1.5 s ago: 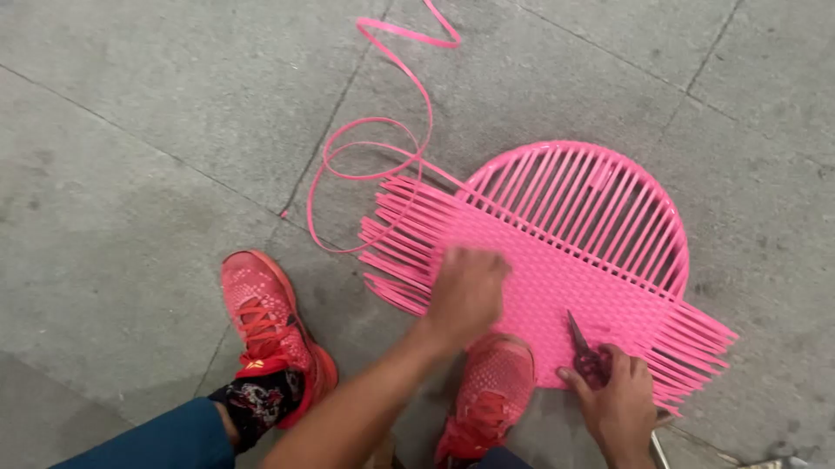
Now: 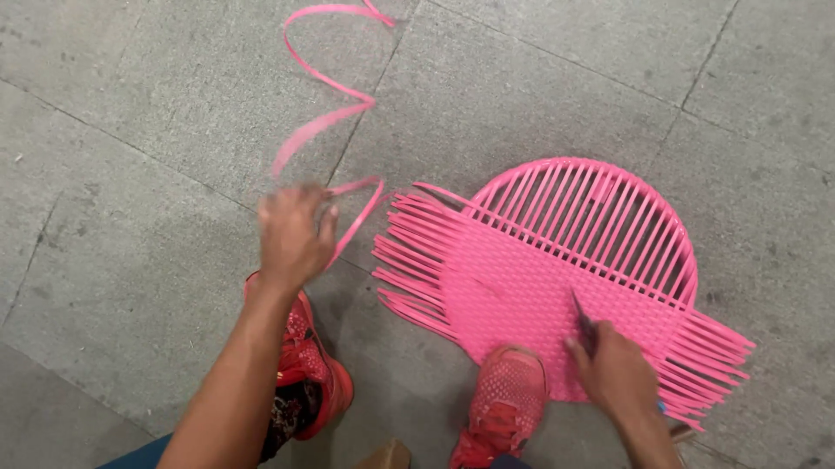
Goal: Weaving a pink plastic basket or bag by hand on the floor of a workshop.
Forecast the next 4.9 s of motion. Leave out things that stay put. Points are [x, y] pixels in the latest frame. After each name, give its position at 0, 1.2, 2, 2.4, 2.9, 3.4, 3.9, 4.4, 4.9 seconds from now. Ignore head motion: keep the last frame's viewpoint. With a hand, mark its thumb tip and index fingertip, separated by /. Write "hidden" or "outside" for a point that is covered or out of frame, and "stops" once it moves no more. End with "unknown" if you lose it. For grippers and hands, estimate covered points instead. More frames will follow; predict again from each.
long pink plastic strip: [320, 124] [342, 117] [341, 144] [329, 141] [341, 145] [359, 132] [369, 136] [384, 126] [380, 128]
black pruning shears: [584, 326] hidden hidden hidden [614, 348] stops
blue-handled weaving pick: [659, 406] hidden [577, 227] [592, 221] [614, 230] [652, 249] [687, 267] [721, 280] [756, 292]
left hand: [334, 210]/[328, 192] [473, 231]/[472, 224] [456, 180]/[455, 175] [461, 179]/[457, 177] [476, 190]/[460, 181] [460, 174]/[466, 176] [454, 180]/[464, 179] [454, 177]/[458, 178] [460, 179]/[462, 179]
right hand: [568, 337]/[593, 338] [528, 250]/[531, 254] [504, 207]/[512, 214] [521, 201]/[527, 211] [527, 207]/[548, 218] [557, 213]/[570, 227] [594, 228]/[608, 242] [617, 233]/[626, 250] [650, 239]/[673, 258]

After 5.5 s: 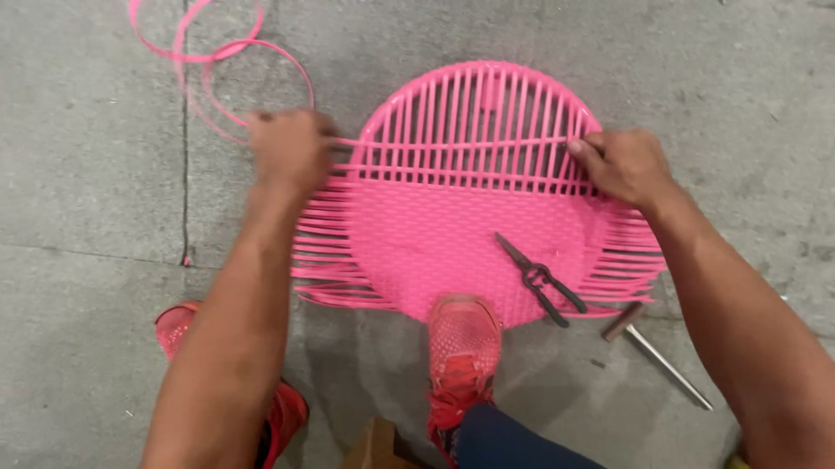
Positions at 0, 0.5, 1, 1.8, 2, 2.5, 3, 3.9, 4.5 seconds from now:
long pink plastic strip: [222, 104] [212, 97] [225, 100] [236, 102] [236, 103] [238, 112] [247, 117] [290, 111] [265, 113]
blue-handled weaving pick: [677, 168] [704, 169] [631, 111] [713, 207] [702, 205] [789, 217] [756, 185] [438, 126] hidden
left hand: [312, 138]/[318, 143] [311, 134]/[317, 136] [335, 138]/[340, 141] [332, 137]/[330, 139] [346, 139]/[342, 138] [339, 149]/[336, 141] [342, 151]/[338, 143] [372, 138]/[400, 143] [408, 155]/[424, 134]
right hand: [572, 145]/[591, 161] [588, 149]/[620, 158] [587, 129]/[628, 146] [606, 177]/[615, 186] [579, 183]/[619, 188] [673, 179]/[688, 186] [665, 184]/[662, 180] [460, 150]/[430, 140] [462, 163]/[420, 151]

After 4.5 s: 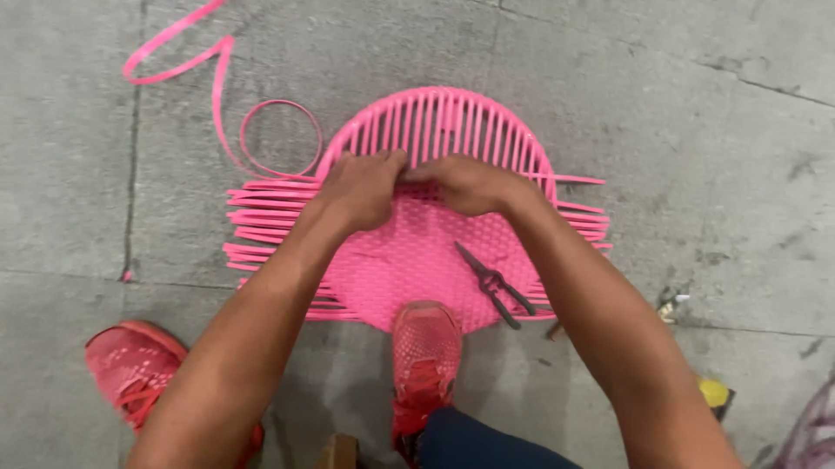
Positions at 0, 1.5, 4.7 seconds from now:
long pink plastic strip: [241, 143] [194, 92] [194, 92]
left hand: [383, 187]/[397, 169] [444, 244]/[460, 215] [405, 326]/[407, 311]
right hand: [433, 195]/[395, 184] [537, 199]/[515, 187] unknown

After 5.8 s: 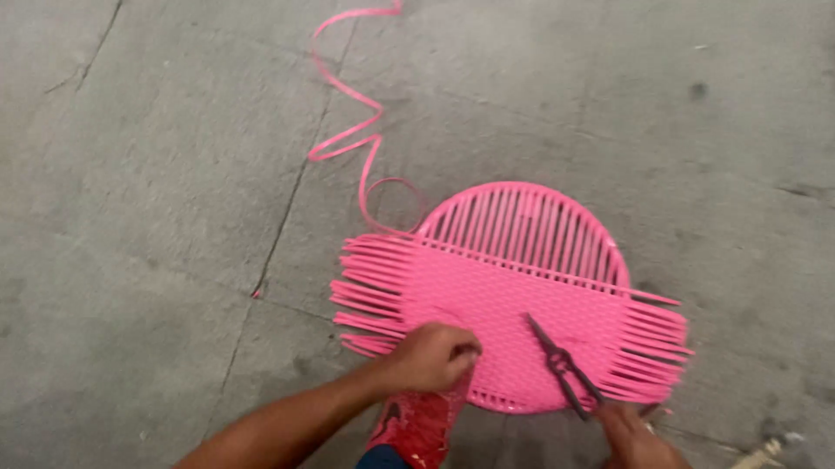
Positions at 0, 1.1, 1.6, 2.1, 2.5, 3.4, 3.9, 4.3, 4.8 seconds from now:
long pink plastic strip: [365, 141] [301, 183] [301, 179] [272, 206] [248, 244] [342, 222] [341, 226] [340, 229] [371, 198]
black pruning shears: [560, 362] [386, 293] [509, 318] [548, 371] [545, 374] stops
blue-handled weaving pick: hidden [388, 341] [580, 382] hidden hidden hidden hidden hidden [518, 266]
left hand: [467, 356]/[474, 348] [364, 238]/[356, 243] [313, 262]/[293, 217] [246, 247]/[247, 249] [173, 243]/[185, 242] [395, 294]/[395, 287] [385, 236]/[389, 229] [415, 253]/[419, 247] [418, 232]/[414, 230]
right hand: [612, 450]/[624, 434] [378, 287]/[361, 293] [502, 331]/[522, 336] [549, 369]/[569, 359] [552, 372]/[555, 373] [431, 302]/[418, 271] [514, 275]/[513, 276] [456, 260]/[459, 263] [466, 251]/[469, 254]

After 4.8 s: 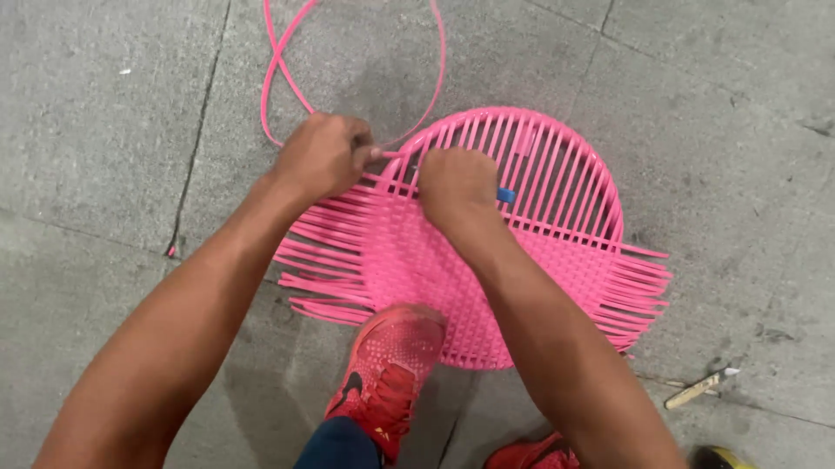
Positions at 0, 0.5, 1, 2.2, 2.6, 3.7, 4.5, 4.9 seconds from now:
long pink plastic strip: [300, 98] [282, 90] [298, 76] [295, 64] [282, 70] [283, 63] [294, 83] [290, 80]
blue-handled weaving pick: [501, 194] [523, 198] [552, 199] [611, 228] [621, 240] [656, 261] [712, 270] [614, 214]
left hand: [373, 151]/[367, 147] [392, 145]/[375, 139] [369, 140]/[365, 135] [366, 141]/[369, 143] [355, 136]/[353, 144] [359, 137]/[359, 136] [374, 149]/[366, 152] [357, 139]/[349, 143]
right hand: [437, 174]/[440, 177] [447, 176]/[455, 179] [482, 185]/[492, 187] [520, 189]/[533, 204] [530, 189]/[540, 204] [566, 212]/[571, 219] [606, 212]/[619, 225] [598, 221]/[609, 227]

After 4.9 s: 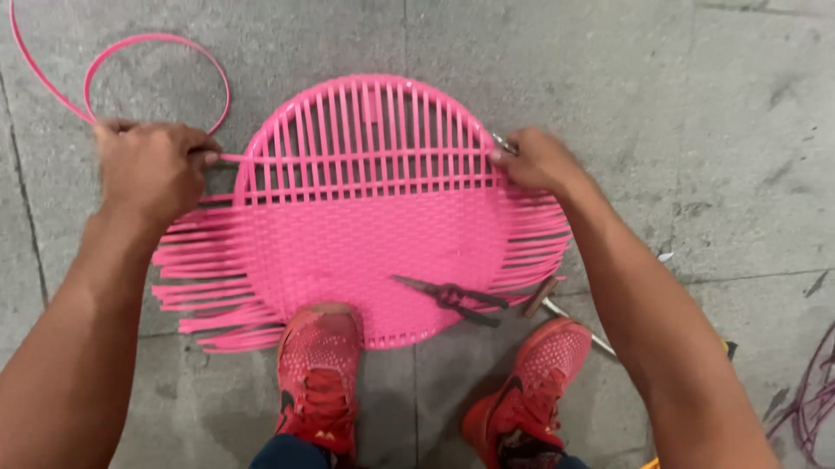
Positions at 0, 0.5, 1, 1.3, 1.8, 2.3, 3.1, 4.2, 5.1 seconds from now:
long pink plastic strip: [98, 111] [101, 123] [116, 109] [96, 123] [122, 107] [135, 116] [134, 128] [140, 122] [125, 108]
blue-handled weaving pick: [506, 145] hidden hidden hidden hidden [405, 164] [320, 165] hidden hidden
left hand: [213, 151]/[209, 156] [223, 157]/[224, 150] [221, 153]/[222, 147] [216, 159]/[218, 148] [221, 152]/[221, 147] [232, 139]/[256, 125] [287, 173]/[288, 168] [390, 187]/[395, 180] [361, 245]/[388, 211]
right hand: [493, 157]/[508, 159] [496, 163]/[508, 162] [500, 176]/[517, 176] [491, 173]/[499, 168] [578, 106]/[572, 100] [334, 144]/[306, 133] [342, 179]/[335, 177] [450, 162]/[423, 165] [454, 212]/[444, 211]

